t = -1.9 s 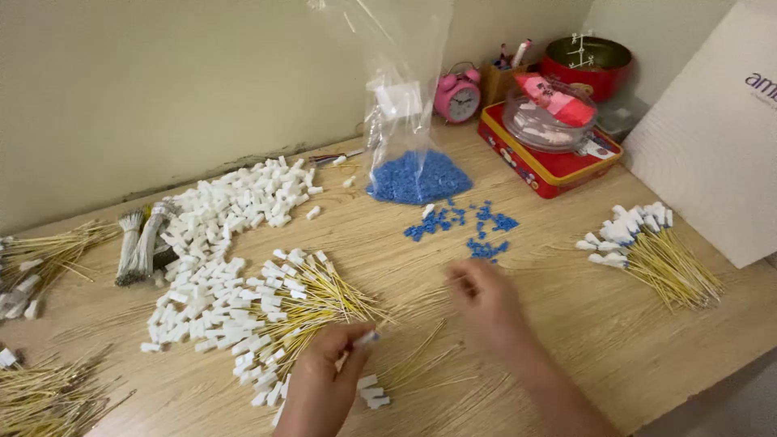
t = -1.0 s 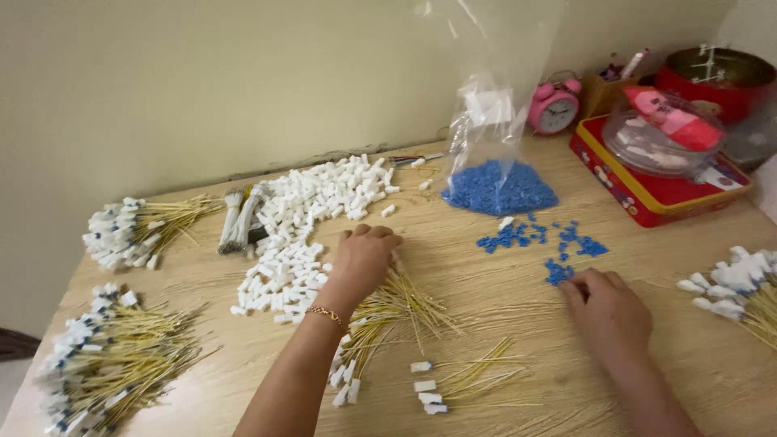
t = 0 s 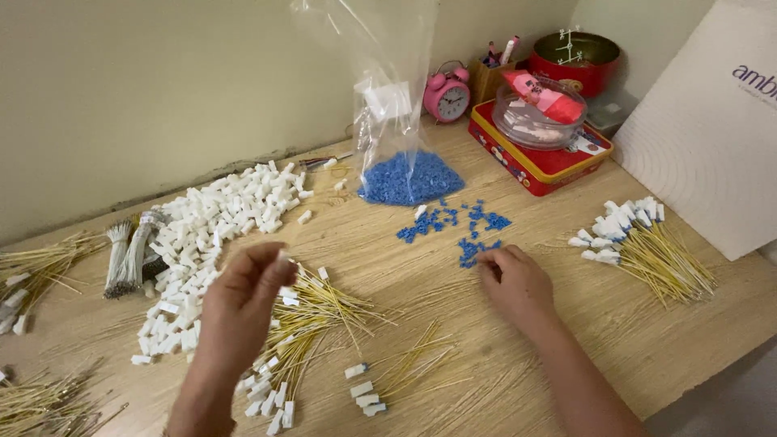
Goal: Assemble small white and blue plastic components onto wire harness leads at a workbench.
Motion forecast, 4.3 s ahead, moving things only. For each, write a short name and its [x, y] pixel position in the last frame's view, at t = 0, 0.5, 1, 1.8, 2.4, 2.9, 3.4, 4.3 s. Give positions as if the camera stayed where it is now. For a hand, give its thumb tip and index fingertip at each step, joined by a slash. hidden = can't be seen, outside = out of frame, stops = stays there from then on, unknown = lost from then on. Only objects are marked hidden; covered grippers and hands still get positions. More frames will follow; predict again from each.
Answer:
white connector with yellow wire leads: [283, 257] [364, 298] [381, 312] [384, 318] [387, 319] [381, 320] [360, 365] [361, 371]
left hand: [281, 266]/[287, 256] [362, 309]/[367, 297] [381, 325]/[387, 310] [382, 330]/[386, 311] [385, 332]/[385, 314] [383, 331]/[386, 311] [368, 378]/[367, 351] [326, 277]/[327, 277]
right hand: [483, 268]/[483, 261] [472, 272]/[473, 267] [399, 315]/[396, 303] [394, 322]/[385, 308] [402, 315]/[392, 309] [394, 333]/[380, 312] [482, 265]/[492, 257] [497, 258]/[495, 254]

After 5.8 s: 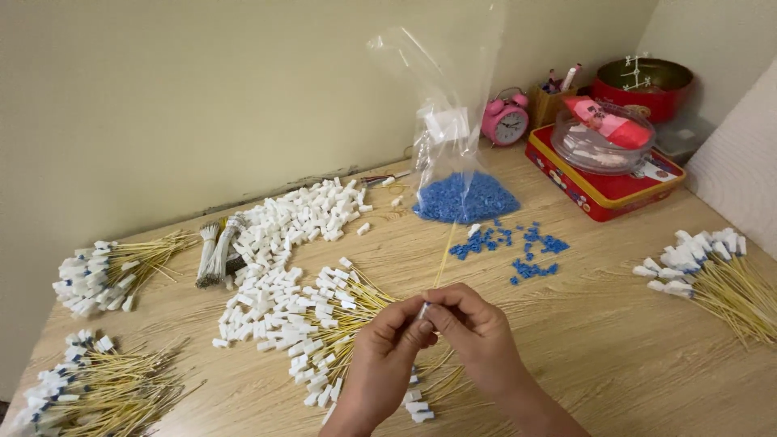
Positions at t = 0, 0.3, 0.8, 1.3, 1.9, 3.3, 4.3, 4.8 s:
white connector with yellow wire leads: [424, 311] [421, 309] [406, 354] [406, 372] [406, 372] hidden hidden hidden
white connector with yellow wire leads: hidden hidden hidden hidden [348, 271] [420, 315] [408, 367] [402, 372]
left hand: [427, 324]/[433, 302] [423, 321]/[432, 305] [407, 358]/[413, 341] [337, 270]/[343, 261] [334, 266]/[346, 262] [424, 326]/[430, 312] [401, 366]/[405, 352] [336, 278]/[351, 266]
right hand: [434, 312]/[425, 303] [433, 316]/[421, 299] [510, 287]/[509, 274] [512, 284]/[524, 280] [529, 285]/[542, 286] [428, 316]/[423, 307] [519, 282]/[521, 272] [517, 286]/[525, 280]

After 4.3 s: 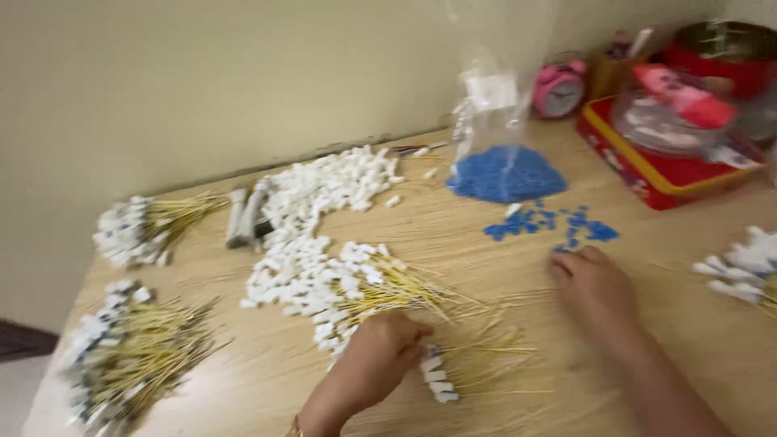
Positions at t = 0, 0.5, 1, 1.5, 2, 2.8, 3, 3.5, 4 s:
white connector with yellow wire leads: hidden hidden [370, 261] [398, 260] [433, 299] [434, 300] [431, 322] [419, 357] [419, 357]
left hand: [422, 349]/[427, 335] [359, 255]/[375, 244] [360, 257]/[370, 259] [395, 264]/[399, 252] [436, 310]/[441, 292] [431, 309]/[436, 292] [427, 329]/[431, 312] [362, 282]/[365, 273] [394, 271]/[396, 265]
right hand: [552, 269]/[554, 259] [550, 273]/[558, 268] [519, 283]/[516, 270] [459, 295]/[453, 282] [449, 300]/[442, 289] [447, 311]/[437, 288] [501, 286]/[499, 268] [550, 262]/[564, 260] [560, 258]/[569, 259]

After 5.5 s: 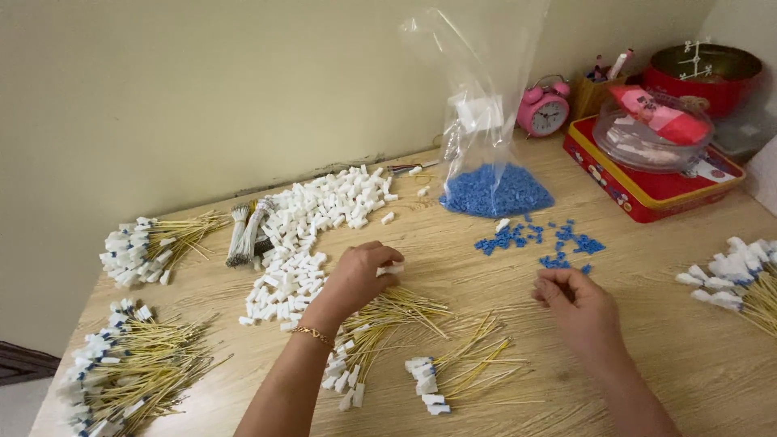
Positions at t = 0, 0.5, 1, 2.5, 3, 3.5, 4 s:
white connector with yellow wire leads: [390, 269] [433, 288] [440, 305] [425, 350] stops
white connector with yellow wire leads: hidden hidden hidden hidden hidden [389, 267] [411, 279]
left hand: [395, 279]/[398, 265] [429, 298]/[434, 288] [442, 320]/[445, 301] [371, 267]/[375, 254] [377, 270]/[386, 269] [382, 269]/[382, 265] [400, 273]/[417, 272]
right hand: [542, 284]/[538, 277] [449, 299]/[446, 291] [451, 304]/[443, 297] [532, 255]/[535, 252] [524, 266]/[527, 254] [489, 294]/[489, 280] [436, 301]/[433, 293]

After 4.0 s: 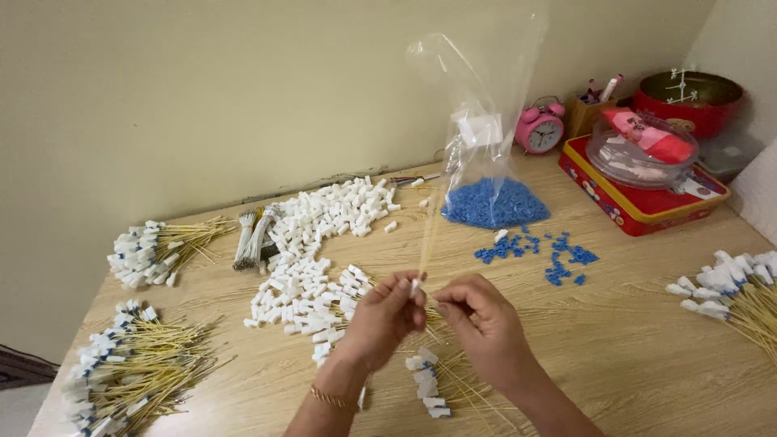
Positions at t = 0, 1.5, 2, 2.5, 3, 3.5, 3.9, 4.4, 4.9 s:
white connector with yellow wire leads: [415, 286] [416, 338] [420, 358] [420, 358] [420, 358] [420, 358] [420, 358] [420, 358] hidden
white connector with yellow wire leads: hidden hidden hidden hidden hidden hidden [382, 282] [427, 306] [442, 316]
left hand: [405, 280]/[422, 281] [414, 340]/[417, 327] [407, 355]/[413, 340] [350, 280]/[365, 270] [361, 268]/[362, 269] [379, 290]/[385, 286] [383, 285]/[381, 281] [430, 319]/[428, 308] [452, 333]/[449, 316]
right hand: [441, 307]/[439, 300] [516, 277]/[516, 266] [541, 270]/[546, 272] [543, 251]/[554, 254] [517, 290]/[516, 286] [511, 296]/[507, 292] [534, 281]/[534, 276] [447, 313]/[442, 303] [453, 316]/[444, 305]

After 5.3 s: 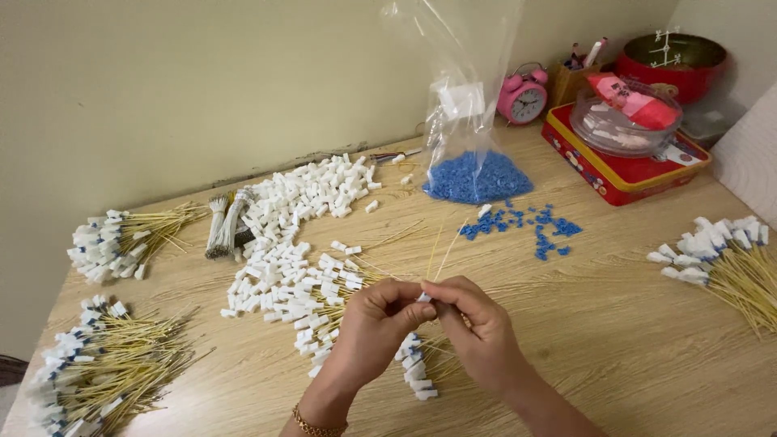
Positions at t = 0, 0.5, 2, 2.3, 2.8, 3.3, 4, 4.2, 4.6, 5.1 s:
white connector with yellow wire leads: [424, 297] [420, 337] hidden hidden hidden hidden hidden hidden hidden hidden
white connector with yellow wire leads: [353, 250] [353, 250] [353, 250] [353, 250] [354, 254] [363, 251] [389, 303] stops
small bunch of wired white and blue connectors: [415, 369] [415, 369] [679, 241] hidden hidden hidden hidden hidden hidden hidden
small blue plastic clip: hidden hidden hidden hidden hidden hidden [475, 300] [475, 300] [442, 300] [397, 299]
left hand: [431, 309]/[432, 295] [425, 349]/[424, 334] [319, 408]/[317, 385] [309, 356]/[308, 334] [359, 260]/[349, 247] [366, 258]/[360, 252] [385, 309]/[394, 299] [379, 307]/[390, 299] [381, 310]/[388, 298] [389, 311]/[394, 301]
right hand: [439, 308]/[423, 289] [468, 314]/[464, 278] [626, 246]/[637, 244] [586, 241]/[590, 225] [577, 271]/[579, 261] [548, 273]/[544, 265] [513, 262]/[515, 256] [499, 276]/[499, 266] [469, 308]/[475, 302] [401, 307]/[396, 298]

